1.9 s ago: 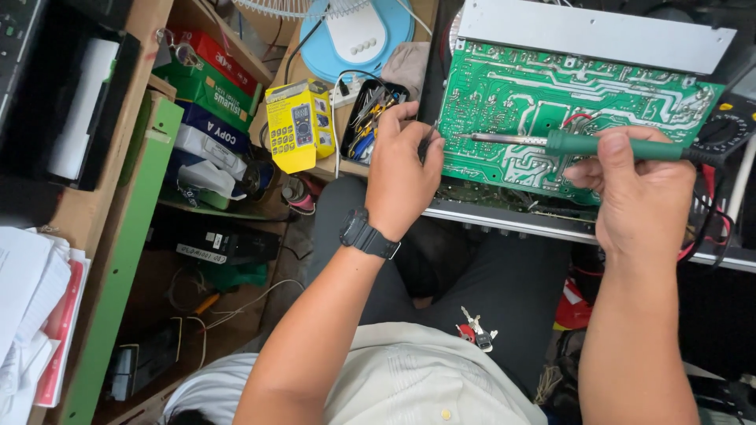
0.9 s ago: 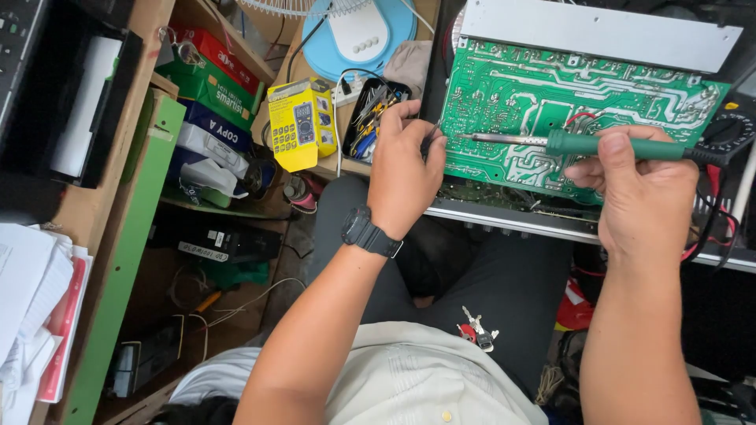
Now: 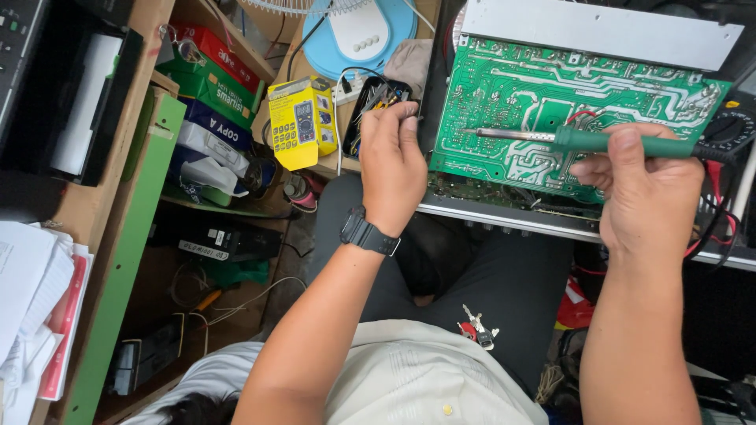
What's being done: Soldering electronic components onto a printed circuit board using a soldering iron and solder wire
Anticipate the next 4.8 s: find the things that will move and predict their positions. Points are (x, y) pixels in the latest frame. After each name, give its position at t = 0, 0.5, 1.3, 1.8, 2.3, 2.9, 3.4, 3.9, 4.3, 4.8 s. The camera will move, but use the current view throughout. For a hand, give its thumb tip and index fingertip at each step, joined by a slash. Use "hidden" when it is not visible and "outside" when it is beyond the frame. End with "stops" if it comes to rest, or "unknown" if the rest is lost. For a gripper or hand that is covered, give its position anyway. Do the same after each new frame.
thin solder wire: (421, 118) (427, 123) (450, 130) stops
left hand: (409, 120)/(415, 107) (414, 124)/(417, 114) (440, 134)/(443, 132) (438, 133)/(442, 131) stops

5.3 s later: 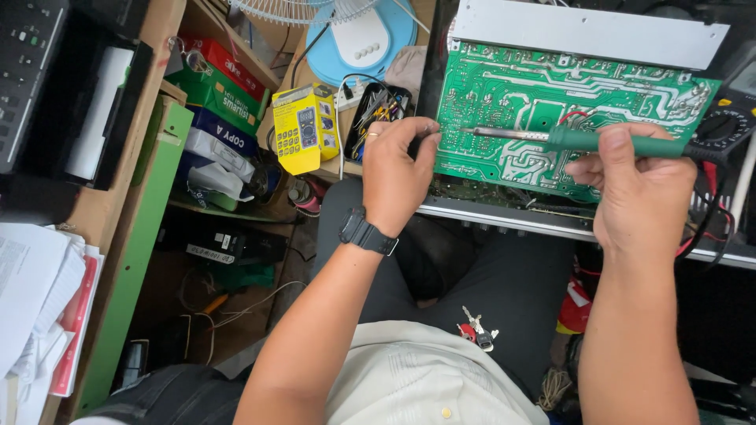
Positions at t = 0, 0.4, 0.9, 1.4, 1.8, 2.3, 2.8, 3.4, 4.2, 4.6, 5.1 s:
thin solder wire: (445, 130) (447, 131) (447, 134) (448, 132) (443, 129) (427, 113) (430, 125) (444, 133) stops
left hand: (436, 137)/(437, 130) (438, 138)/(439, 132) (438, 138)/(439, 130) (439, 138)/(440, 131) (437, 134)/(436, 125) (415, 128)/(420, 114) (428, 133)/(426, 125) (436, 140)/(436, 129) stops

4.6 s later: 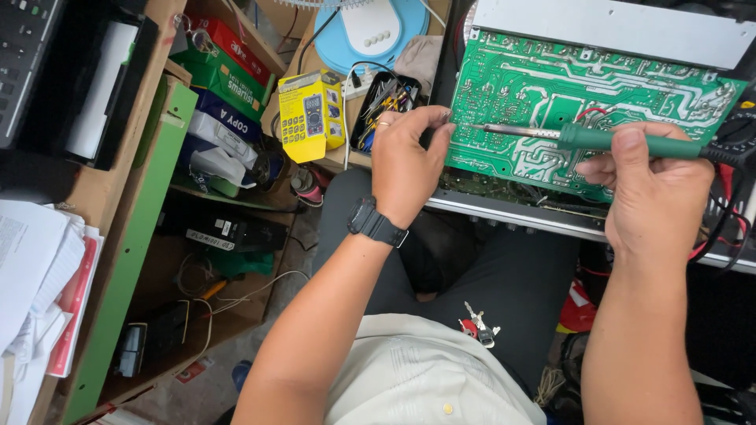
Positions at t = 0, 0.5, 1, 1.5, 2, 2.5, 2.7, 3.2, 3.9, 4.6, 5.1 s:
thin solder wire: (456, 122) (456, 121) (459, 122) (460, 123) (460, 122) (461, 122) (457, 117) (440, 112) (440, 116) (448, 121) (450, 121)
left hand: (450, 126)/(449, 114) (449, 126)/(448, 114) (452, 129)/(450, 116) (453, 129)/(451, 116) (453, 129)/(452, 117) (454, 130)/(452, 116) (451, 124)/(448, 112) (426, 116)/(427, 102) (433, 122)/(433, 118) (443, 127)/(441, 122) (444, 126)/(442, 119)

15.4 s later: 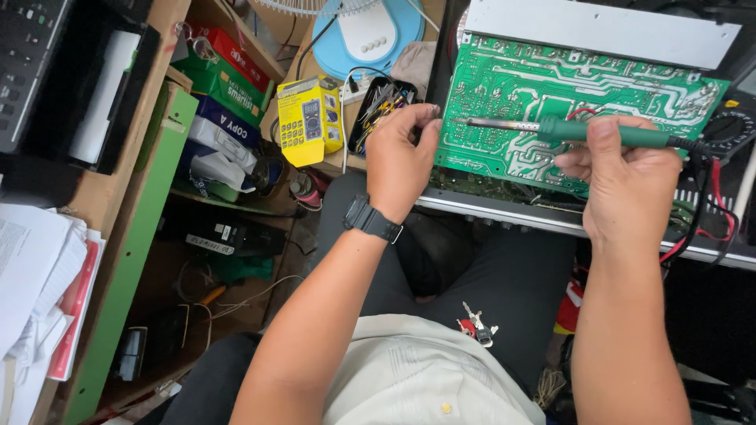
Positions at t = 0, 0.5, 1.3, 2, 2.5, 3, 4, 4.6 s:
green-handled soldering iron: (571, 131) (570, 131) (571, 131) (582, 129) (577, 129) (576, 130) (580, 129) (588, 132)
thin solder wire: (445, 118) (446, 117) (437, 113) (441, 100) (442, 101) (442, 103) (431, 100) (448, 109)
right hand: (602, 115)/(596, 127) (599, 115)/(595, 126) (603, 114)/(597, 127) (613, 114)/(607, 127) (610, 114)/(603, 128) (608, 114)/(601, 126) (613, 113)/(603, 125) (623, 118)/(614, 129)

